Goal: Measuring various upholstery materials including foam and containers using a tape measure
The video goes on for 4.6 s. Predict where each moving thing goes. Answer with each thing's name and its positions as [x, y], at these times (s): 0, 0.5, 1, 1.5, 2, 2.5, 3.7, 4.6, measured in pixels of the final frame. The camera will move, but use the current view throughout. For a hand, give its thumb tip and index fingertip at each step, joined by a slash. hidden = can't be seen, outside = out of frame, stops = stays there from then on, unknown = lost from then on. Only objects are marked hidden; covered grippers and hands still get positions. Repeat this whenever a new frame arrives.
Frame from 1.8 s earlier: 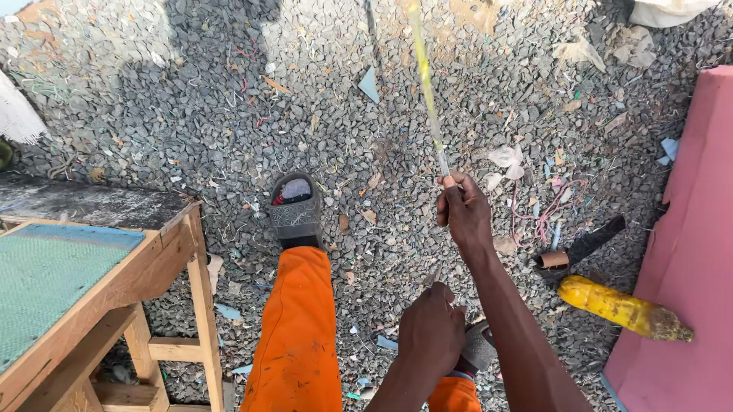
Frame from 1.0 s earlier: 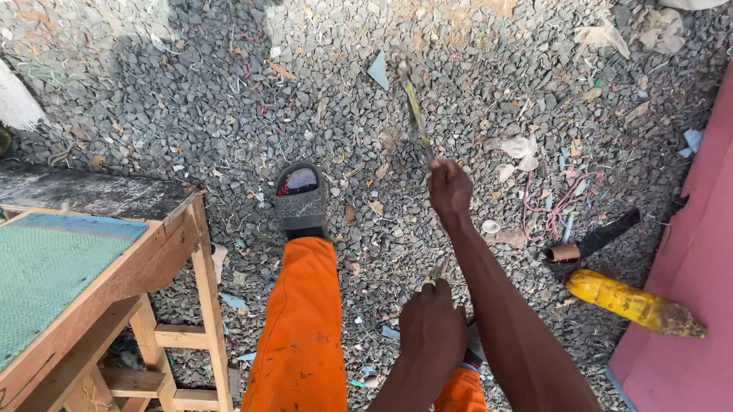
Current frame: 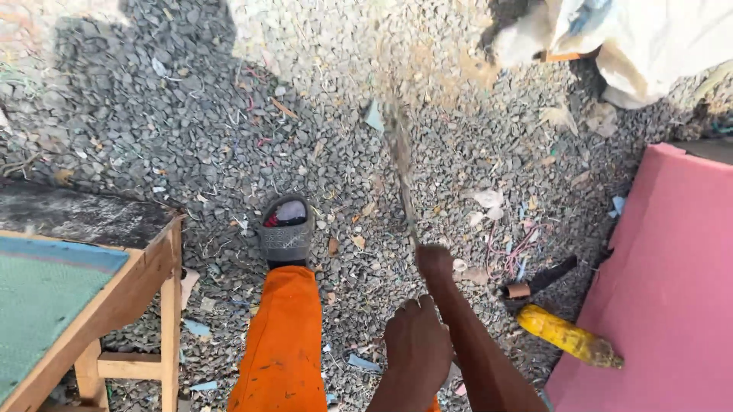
long thin metal blade: [405, 195] [394, 111] [405, 135] [415, 191] [418, 222] [412, 139] [413, 157] [404, 95]
left hand: [444, 340]/[428, 309] [445, 347]/[432, 316] [439, 325]/[430, 306] [452, 329]/[435, 306] [434, 333]/[436, 303] [442, 344]/[432, 322] [449, 347]/[434, 323] [442, 340]/[428, 323]
right hand: [423, 259]/[425, 264] [414, 170]/[407, 180] [427, 176]/[420, 196] [442, 234]/[430, 240] [439, 270]/[432, 270] [435, 195]/[434, 204] [427, 193]/[432, 196] [421, 149]/[425, 154]

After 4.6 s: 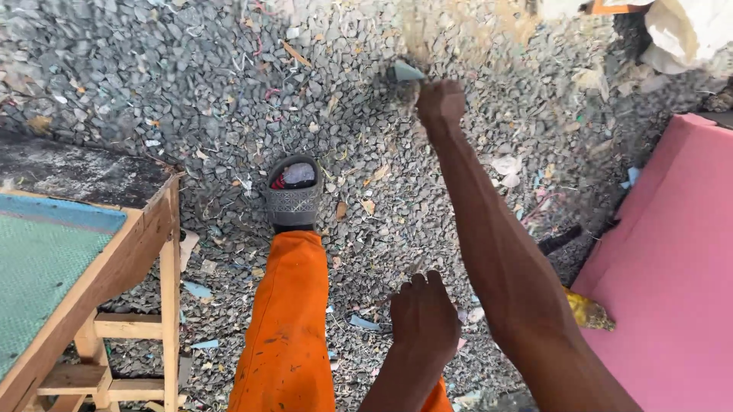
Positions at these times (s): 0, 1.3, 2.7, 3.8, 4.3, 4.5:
long thin metal blade: [415, 48] [408, 88] [422, 162] [420, 173] [408, 108] [413, 157]
left hand: [451, 309]/[436, 291] [454, 289]/[443, 257] [451, 283]/[444, 256] [439, 262]/[420, 244] [437, 285]/[425, 277] [442, 289]/[431, 281]
right hand: [429, 110]/[433, 116] [433, 150]/[435, 147] [441, 229]/[443, 228] [440, 224]/[435, 214] [416, 164]/[416, 181] [425, 205]/[426, 220]

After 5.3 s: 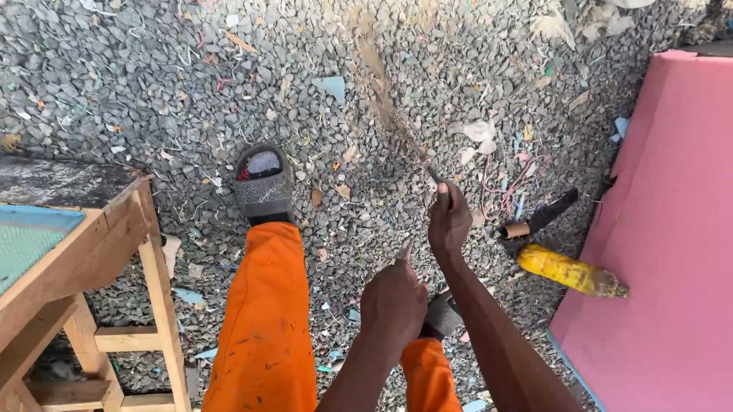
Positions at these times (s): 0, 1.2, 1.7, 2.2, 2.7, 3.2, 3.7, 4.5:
long thin metal blade: [409, 140] [374, 24] [375, 22] [379, 84] [399, 147] [394, 140] [384, 90] [383, 112]
left hand: [423, 284]/[412, 266] [398, 265]/[392, 253] [399, 237]/[388, 229] [416, 239]/[407, 233] [427, 243]/[418, 231] [422, 248]/[412, 235] [409, 238]/[404, 234] [390, 200]/[407, 209]
right hand: [447, 188]/[436, 182] [382, 76]/[381, 86] [384, 102]/[382, 109] [408, 149]/[410, 156] [430, 201]/[427, 213] [418, 187]/[413, 208] [407, 166]/[402, 167] [400, 240]/[403, 197]

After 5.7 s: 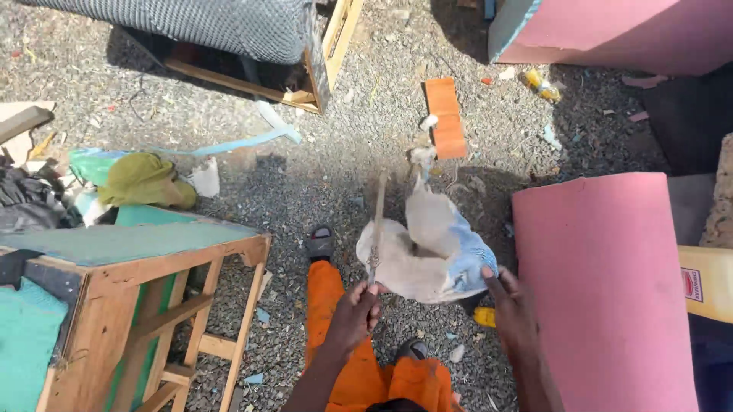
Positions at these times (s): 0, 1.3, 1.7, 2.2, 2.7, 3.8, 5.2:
long thin metal blade: [377, 229] [499, 290] [516, 313] [481, 353] [491, 286] [464, 292] [441, 304]
white sack with blue stripe: [429, 252] [431, 320] [443, 328] [448, 316] [443, 326] [448, 323] [548, 347]
left hand: [375, 284]/[386, 290] [456, 370]/[452, 387] [468, 380]/[457, 403] [465, 380]/[454, 401] [453, 360]/[434, 383] [435, 341]/[425, 360] [399, 387]/outside
right hand: [485, 269]/[475, 267] [468, 338]/[462, 331] [479, 330]/[486, 344] [473, 306]/[480, 312] [451, 335]/[456, 317] [437, 305]/[438, 321] [619, 334]/[592, 333]

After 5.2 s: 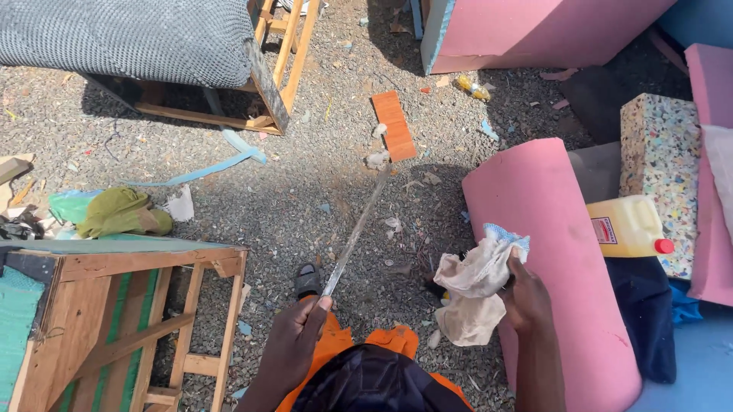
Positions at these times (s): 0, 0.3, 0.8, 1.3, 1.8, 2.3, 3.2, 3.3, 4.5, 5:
long thin metal blade: [357, 235] [365, 226] [403, 242] [418, 241] [426, 264] [408, 276] hidden hidden [384, 298] [421, 268]
white sack with blue stripe: [478, 284] [472, 280] [445, 278] [404, 280] [393, 280] [440, 282] [401, 283] [391, 282] [453, 271] [432, 272]
left hand: [327, 302]/[312, 333] [337, 305]/[324, 335] [363, 308]/[376, 310] [391, 303]/[379, 336] [408, 294]/[400, 322] [387, 311]/[381, 346] [391, 298]/[388, 330] [389, 294]/[389, 327] [362, 342]/[337, 367] [393, 317]/[368, 341]
right hand: [518, 253]/[501, 258] [462, 282]/[476, 280] [459, 269]/[438, 274] [408, 314]/[412, 324] [419, 254]/[409, 265] [417, 277]/[409, 279] [385, 272]/[393, 280] [388, 258]/[390, 267] [482, 251]/[475, 255] [408, 260]/[431, 286]

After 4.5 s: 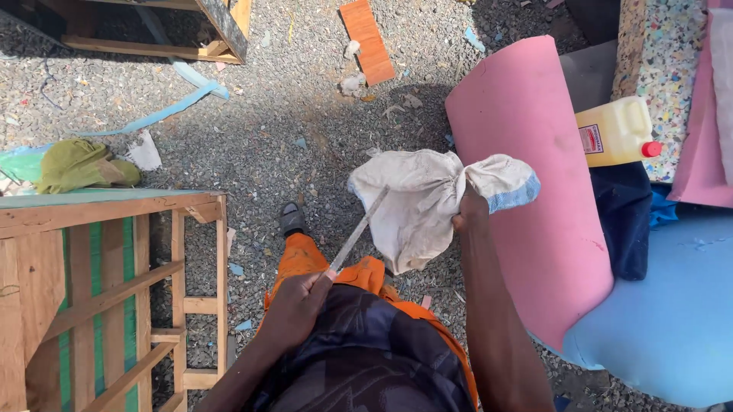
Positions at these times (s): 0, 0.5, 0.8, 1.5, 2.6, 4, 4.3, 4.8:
long thin metal blade: [357, 232] [393, 197] [392, 233] [306, 200] [383, 187] [396, 216] stops
white sack with blue stripe: [433, 200] [405, 201] [381, 205] [418, 132] [383, 180] stops
left hand: [338, 278]/[314, 303] [367, 250]/[344, 276] [375, 262]/[368, 267] [260, 267]/[262, 246] [353, 243]/[361, 245] [372, 258]/[368, 237] [361, 240]/[361, 242] [366, 242]/[366, 239]
right hand: [462, 176]/[456, 182] [380, 191]/[406, 216] [416, 181]/[410, 202] [391, 94]/[398, 91] [369, 224]/[369, 223] [425, 180]/[414, 185] [418, 182]/[408, 188] [414, 185]/[405, 190]

